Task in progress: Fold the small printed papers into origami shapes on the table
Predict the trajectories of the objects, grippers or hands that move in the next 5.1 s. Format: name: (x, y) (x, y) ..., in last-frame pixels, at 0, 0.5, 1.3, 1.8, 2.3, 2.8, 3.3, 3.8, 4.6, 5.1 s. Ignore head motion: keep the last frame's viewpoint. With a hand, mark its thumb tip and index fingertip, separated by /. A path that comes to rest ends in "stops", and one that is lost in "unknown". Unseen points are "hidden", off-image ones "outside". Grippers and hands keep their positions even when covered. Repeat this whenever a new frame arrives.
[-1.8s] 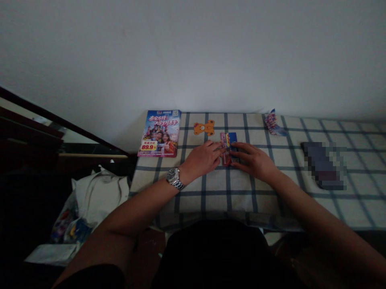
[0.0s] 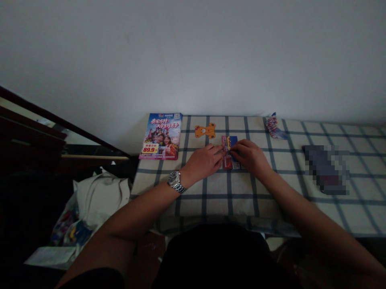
left hand: (222, 160)/(227, 153) (223, 161)/(226, 153) (226, 160)/(226, 149) (224, 165)/(225, 148) (220, 158)/(225, 149) (219, 161)/(223, 149) (218, 147)/(217, 145) (214, 145)/(213, 135) (220, 156)/(224, 150) (221, 157)/(224, 155)
right hand: (233, 152)/(230, 152) (232, 152)/(230, 153) (231, 154)/(229, 154) (230, 157)/(226, 155) (232, 159)/(227, 152) (236, 153)/(232, 152) (243, 147)/(241, 147) (238, 147)/(238, 136) (236, 148)/(234, 139) (235, 148)/(233, 139)

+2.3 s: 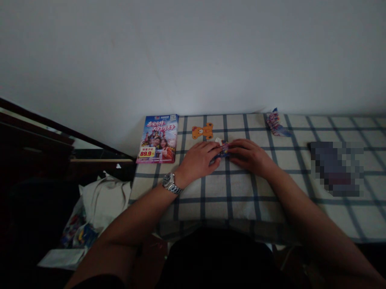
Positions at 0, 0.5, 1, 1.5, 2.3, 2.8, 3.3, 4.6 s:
left hand: (220, 159)/(224, 149) (218, 162)/(222, 150) (216, 148)/(215, 146) (212, 146)/(211, 135) (219, 157)/(223, 151) (220, 158)/(223, 155) (218, 153)/(220, 141) (219, 155)/(222, 151)
right hand: (232, 159)/(227, 153) (236, 153)/(232, 152) (242, 147)/(241, 147) (238, 147)/(237, 135) (236, 147)/(233, 138) (234, 148)/(233, 138) (231, 151)/(229, 141) (228, 157)/(225, 153)

